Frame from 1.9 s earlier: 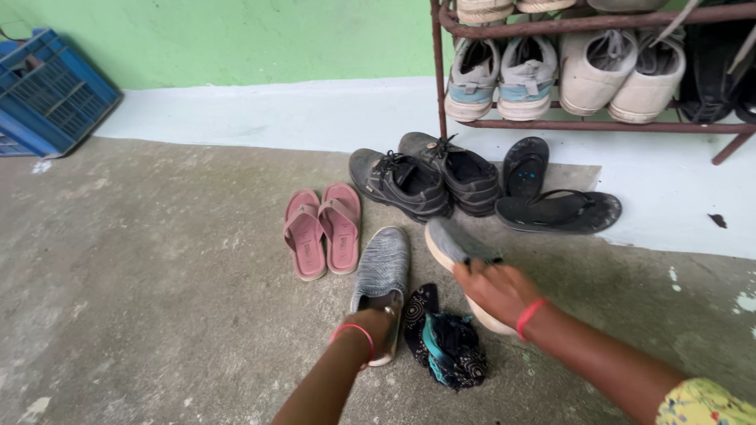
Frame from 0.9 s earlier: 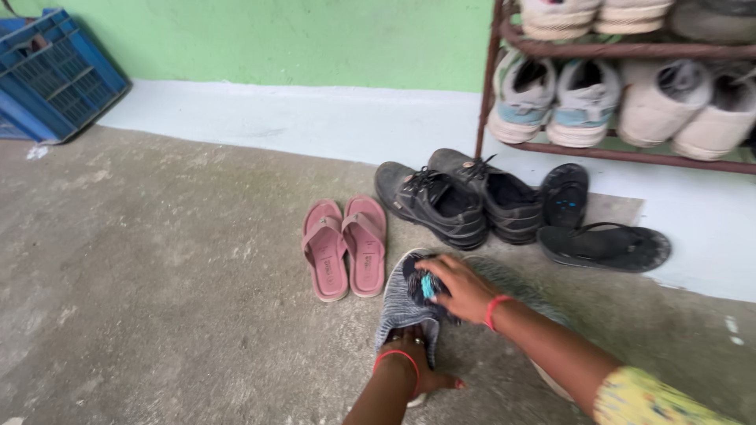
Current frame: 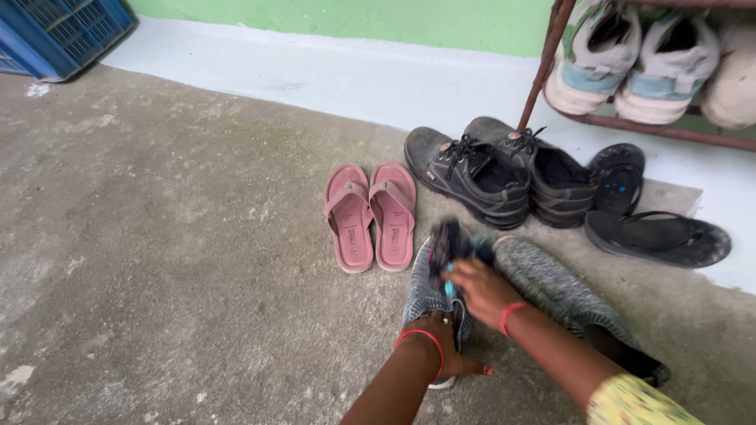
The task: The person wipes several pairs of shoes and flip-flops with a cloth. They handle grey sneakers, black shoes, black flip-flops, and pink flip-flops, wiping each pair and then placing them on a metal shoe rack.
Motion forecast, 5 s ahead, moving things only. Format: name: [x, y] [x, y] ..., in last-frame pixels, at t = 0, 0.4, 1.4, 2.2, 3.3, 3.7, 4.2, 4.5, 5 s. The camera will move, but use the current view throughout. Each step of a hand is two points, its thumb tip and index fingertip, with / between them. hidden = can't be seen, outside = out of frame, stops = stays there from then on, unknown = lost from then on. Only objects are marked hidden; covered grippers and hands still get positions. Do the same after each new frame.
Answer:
grey knit slip-on sneaker: [430, 301] [441, 302] [445, 291] [443, 291] [427, 276] [450, 303] [449, 299] [441, 303] [434, 297]
black patterned cloth with teal patches: [451, 260] [455, 250] [442, 335] [509, 321] [408, 310] [440, 368] [423, 372] [461, 316] [415, 399]
left hand: [492, 379]/[444, 322] [479, 364]/[450, 335] [454, 376]/[395, 300] [442, 373]/[423, 321] [397, 324]/[394, 314] [420, 332]/[421, 319] [413, 321]/[410, 311] [405, 317]/[406, 317] [393, 313]/[395, 320]
right hand: [468, 290]/[444, 274] [450, 277]/[446, 244] [444, 338]/[432, 320] [524, 305]/[528, 279] [413, 332]/[401, 307] [459, 388]/[434, 372] [431, 395]/[422, 373] [462, 323]/[470, 308] [441, 412]/[422, 388]

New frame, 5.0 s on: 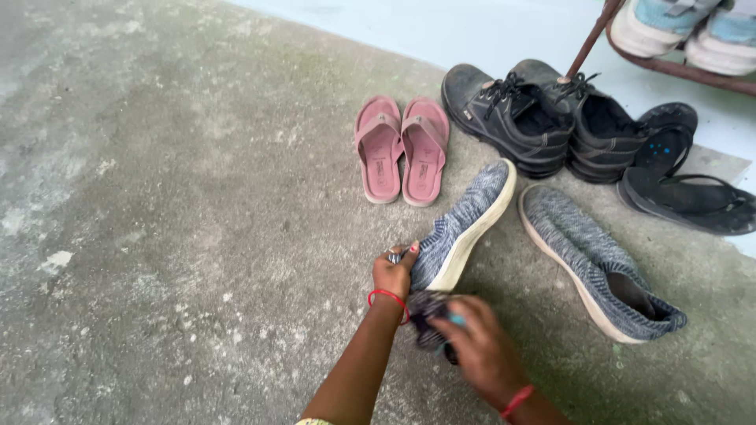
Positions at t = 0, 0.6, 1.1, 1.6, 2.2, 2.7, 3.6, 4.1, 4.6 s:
grey knit slip-on sneaker: [461, 231] [483, 229] [503, 267] [471, 204] [454, 207] [437, 176] [382, 198] [381, 199] [452, 210]
black patterned cloth with teal patches: [435, 321] [494, 293] [549, 230] [505, 230] [474, 151] [437, 208] [451, 269] [424, 261] [521, 258]
left hand: [418, 243]/[419, 250] [473, 282]/[464, 261] [524, 200]/[506, 235] [484, 163]/[495, 191] [440, 146]/[452, 158] [413, 142]/[430, 159] [333, 151]/[354, 157] [341, 141]/[360, 152] [502, 242]/[481, 239]
right hand: [460, 333]/[444, 311] [508, 278]/[505, 265] [560, 211]/[534, 199] [496, 264]/[497, 227] [479, 165]/[487, 137] [433, 232]/[423, 217] [456, 268]/[454, 253] [442, 266]/[430, 242] [528, 261]/[534, 232]

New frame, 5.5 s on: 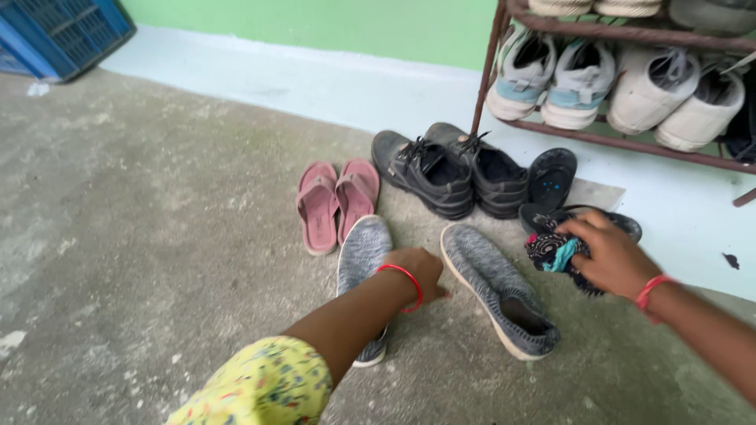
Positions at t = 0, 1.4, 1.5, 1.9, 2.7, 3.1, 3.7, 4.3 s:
grey knit slip-on sneaker: [499, 290] [475, 302] [474, 299] [472, 297] [477, 297] [475, 294] [466, 286] [464, 283]
black patterned cloth with teal patches: [560, 254] [483, 269] [496, 252] [477, 241] [514, 276] [479, 328] [449, 324] [450, 334]
left hand: [450, 297]/[430, 277] [454, 298]/[441, 284] [454, 299]/[440, 285] [454, 296]/[439, 283] [475, 324]/[444, 297] [452, 327]/[439, 331] [425, 301]/[420, 306] [428, 294]/[414, 306]
right hand: [576, 259]/[559, 231] [503, 276]/[458, 263] [517, 265]/[482, 248] [491, 255]/[476, 246] [524, 285]/[510, 264] [493, 340]/[470, 313] [476, 356]/[453, 339] [467, 367]/[443, 346]

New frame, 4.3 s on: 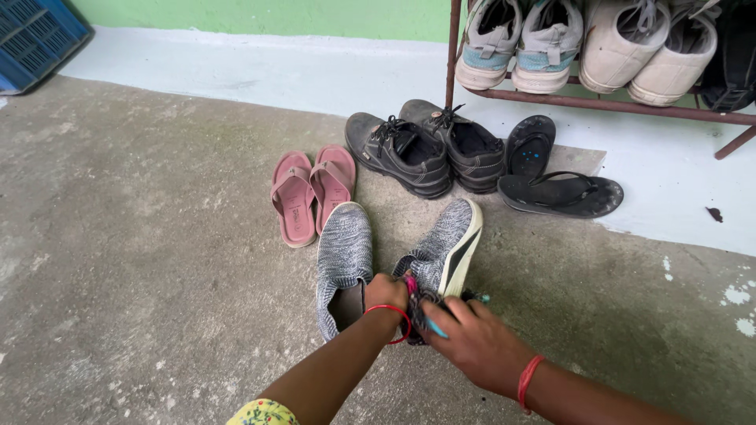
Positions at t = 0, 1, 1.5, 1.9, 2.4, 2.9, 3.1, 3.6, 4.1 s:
grey knit slip-on sneaker: [345, 272] [345, 272] [344, 269] [348, 266] [347, 272] [349, 273] [352, 271] [411, 233] [469, 71]
grey knit slip-on sneaker: [444, 260] [459, 279] [457, 278] [462, 279] [461, 277] [460, 284] [459, 281] [505, 241] [707, 37]
black patterned cloth with teal patches: [425, 314] [508, 281] [532, 296] [532, 296] [532, 296] [532, 296] [532, 296] hidden hidden
left hand: [408, 274]/[396, 288] [445, 299]/[430, 315] [390, 347]/[375, 280] [366, 346]/[349, 313] [350, 341]/[365, 307] [356, 332]/[366, 315] [367, 326]/[369, 314] [419, 294]/[428, 274] [506, 119]/[528, 110]
right hand: [446, 345]/[422, 327] [522, 304]/[507, 287] [416, 362]/[424, 313] [440, 364]/[456, 338] [472, 344]/[473, 347] [482, 349]/[475, 347] [479, 337]/[469, 332] [538, 314]/[529, 297] [723, 164]/[696, 159]

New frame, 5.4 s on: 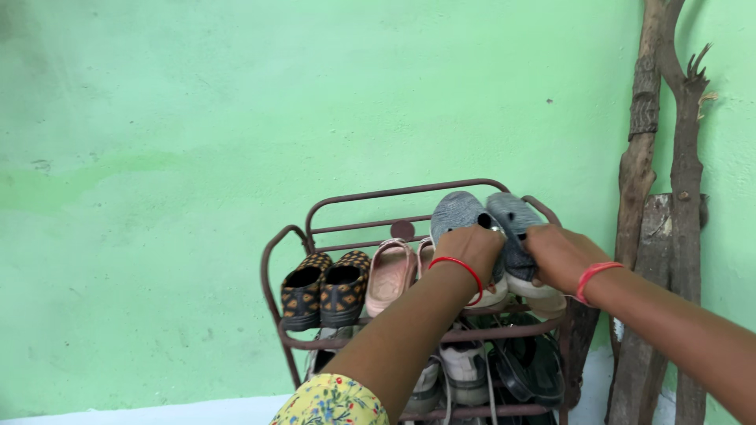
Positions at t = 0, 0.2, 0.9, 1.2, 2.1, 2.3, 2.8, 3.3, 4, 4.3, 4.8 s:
grey knit slip-on sneaker: [463, 234] [458, 233] [471, 239] [471, 240] [496, 232] [496, 232] [496, 232] hidden hidden hidden hidden
grey knit slip-on sneaker: [520, 238] [511, 239] [521, 243] [520, 242] [542, 237] [542, 237] [542, 237] hidden hidden hidden hidden
left hand: [487, 269]/[487, 252] [484, 264]/[481, 251] [500, 263]/[504, 258] [507, 264]/[510, 247] [435, 292]/[434, 274] [387, 340]/[388, 323] outside outside outside outside outside
right hand: [540, 280]/[534, 255] [543, 276]/[535, 256] [548, 267]/[537, 260] [541, 262]/[524, 248] [472, 305]/[469, 284] [416, 350]/[417, 333] outside outside outside outside outside

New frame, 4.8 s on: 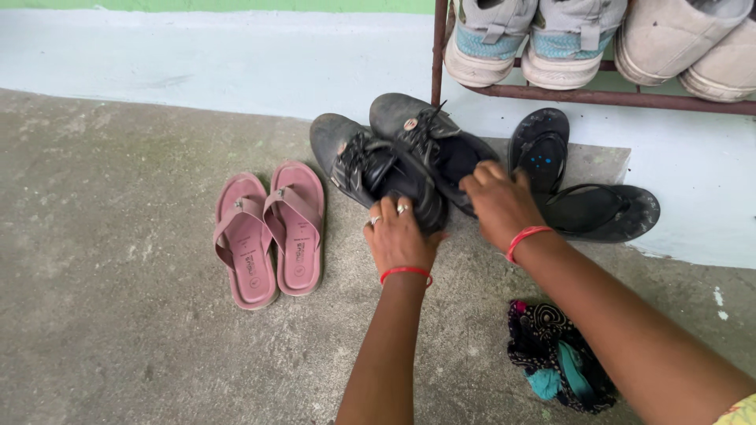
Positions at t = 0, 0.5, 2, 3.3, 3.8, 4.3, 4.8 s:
black patterned cloth with teal patches: [559, 358] [559, 358] [530, 283] [435, 236] [442, 248] [482, 250] [527, 323]
black lace-up shoe: [378, 172] [377, 247] outside [331, 404] [334, 403] [338, 414] outside
black lace-up shoe: [439, 149] [452, 192] [456, 325] stops
left hand: [442, 239]/[407, 207] [423, 299]/[393, 270] [455, 362]/[422, 298] [452, 358]/[420, 299] [452, 357]/[420, 298] [454, 357]/[420, 297] [454, 368]/[422, 304]
right hand: [490, 208]/[468, 186] [473, 254]/[467, 238] [556, 305]/[558, 271] [443, 239]/[424, 229] [457, 248]/[438, 237] [476, 255]/[480, 228] [532, 317]/[533, 287]

